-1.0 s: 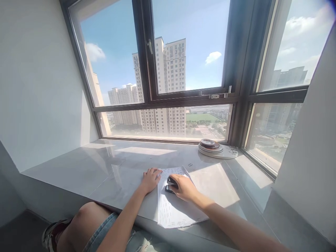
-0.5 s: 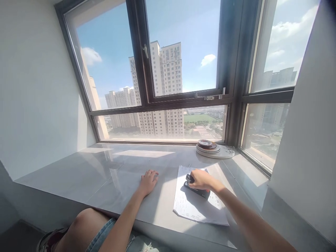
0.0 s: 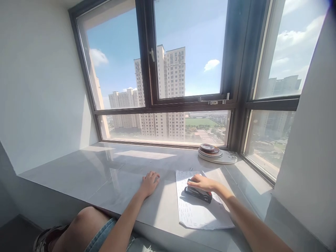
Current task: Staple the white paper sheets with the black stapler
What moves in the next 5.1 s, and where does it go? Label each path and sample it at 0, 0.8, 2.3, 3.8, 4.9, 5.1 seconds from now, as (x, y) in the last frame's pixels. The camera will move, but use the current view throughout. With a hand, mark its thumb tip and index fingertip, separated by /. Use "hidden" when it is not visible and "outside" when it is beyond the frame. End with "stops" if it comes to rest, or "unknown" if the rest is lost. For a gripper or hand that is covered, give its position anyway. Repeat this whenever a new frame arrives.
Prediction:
black stapler: (198, 192) (197, 189) (157, 189) (176, 189) (173, 187) (173, 186)
white paper sheets: (201, 202) (193, 200) (154, 201) (178, 200) stops
left hand: (158, 178)/(160, 177) (157, 177)/(159, 178) (131, 173)/(135, 174) (153, 180)/(158, 179) (155, 188)/(161, 185) (155, 188)/(160, 184)
right hand: (189, 181)/(197, 184) (187, 177)/(186, 170) (152, 179)/(150, 173) (169, 182)/(165, 174) (176, 190)/(173, 182) (176, 189)/(173, 181)

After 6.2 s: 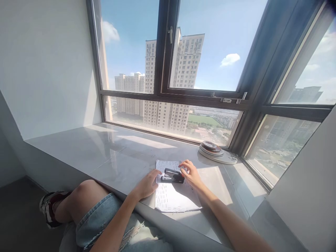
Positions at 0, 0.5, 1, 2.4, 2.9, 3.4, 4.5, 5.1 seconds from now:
left hand: (154, 184)/(162, 175) (160, 186)/(162, 176) (161, 186)/(163, 176) (162, 187)/(162, 173) (147, 169)/(149, 163) (145, 173)/(148, 166) (150, 172)/(154, 170) (155, 175)/(157, 171)
right hand: (181, 168)/(179, 169) (182, 173)/(177, 173) (181, 173)/(179, 173) (175, 182)/(178, 179) (175, 183)/(178, 182) (174, 177)/(175, 175) (177, 178)/(167, 177) unknown

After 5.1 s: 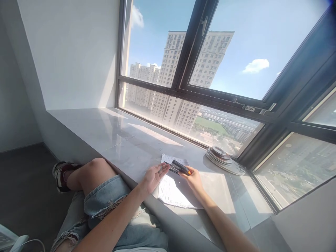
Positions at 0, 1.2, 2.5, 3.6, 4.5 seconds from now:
strip of staples: (163, 168) (170, 174) hidden hidden hidden
left hand: (162, 167)/(164, 164) (175, 178)/(173, 174) (170, 170)/(170, 174) (158, 153)/(162, 149) (155, 153)/(156, 149)

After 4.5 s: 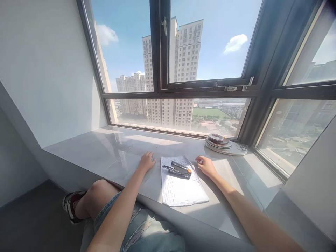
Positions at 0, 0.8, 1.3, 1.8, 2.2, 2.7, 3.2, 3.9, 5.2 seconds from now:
left hand: (155, 159)/(154, 155) (152, 159)/(154, 157) (154, 154)/(153, 158) (162, 155)/(160, 163) (165, 163)/(164, 167) (164, 166)/(167, 166) (165, 169)/(168, 169) (164, 167)/(167, 168) (163, 167)/(166, 167)
right hand: (201, 165)/(195, 161) (198, 166)/(193, 165) (191, 162)/(190, 164) (181, 174)/(178, 166) (182, 174)/(179, 168) (182, 175)/(180, 169) stops

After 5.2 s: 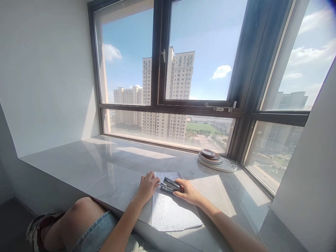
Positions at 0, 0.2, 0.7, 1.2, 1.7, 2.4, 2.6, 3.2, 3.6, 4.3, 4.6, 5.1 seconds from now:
left hand: (157, 183)/(159, 183) (156, 182)/(159, 183) (155, 182)/(158, 183) (157, 184)/(158, 182) (158, 185)/(161, 183) (154, 183)/(159, 182) (154, 184)/(159, 182) (155, 187)/(159, 183) (157, 191)/(161, 185) (156, 197)/(165, 186) (156, 197)/(165, 186) (158, 195)/(164, 186)

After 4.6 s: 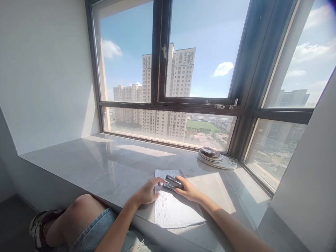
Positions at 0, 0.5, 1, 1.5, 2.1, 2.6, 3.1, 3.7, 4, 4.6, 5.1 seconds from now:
black stapler: (173, 183) (172, 183) (172, 184) (171, 186) (171, 186) (183, 186) (196, 188) (196, 190) (196, 190) (187, 186) (154, 182)
white paper sheets: (176, 200) (176, 200) (176, 200) (175, 203) (176, 204) (189, 203) (199, 202) (198, 205) (198, 205) (190, 201) (156, 197)
left hand: (156, 194)/(165, 184) (158, 192)/(165, 183) (157, 184)/(159, 180) (157, 184)/(157, 177) (158, 184)/(161, 180) (157, 185)/(160, 182) (157, 186)/(160, 182) (157, 187)/(160, 183) (157, 187)/(160, 183) (153, 181)/(156, 177) (129, 174)/(131, 175)
right hand: (176, 188)/(177, 186) (176, 189)/(177, 186) (175, 189)/(177, 186) (174, 192)/(176, 189) (175, 192)/(178, 189) (190, 193)/(189, 189) (195, 178)/(196, 182) (191, 177)/(190, 175) (189, 177)/(188, 173) (182, 175)/(180, 170) (152, 172)/(150, 168)

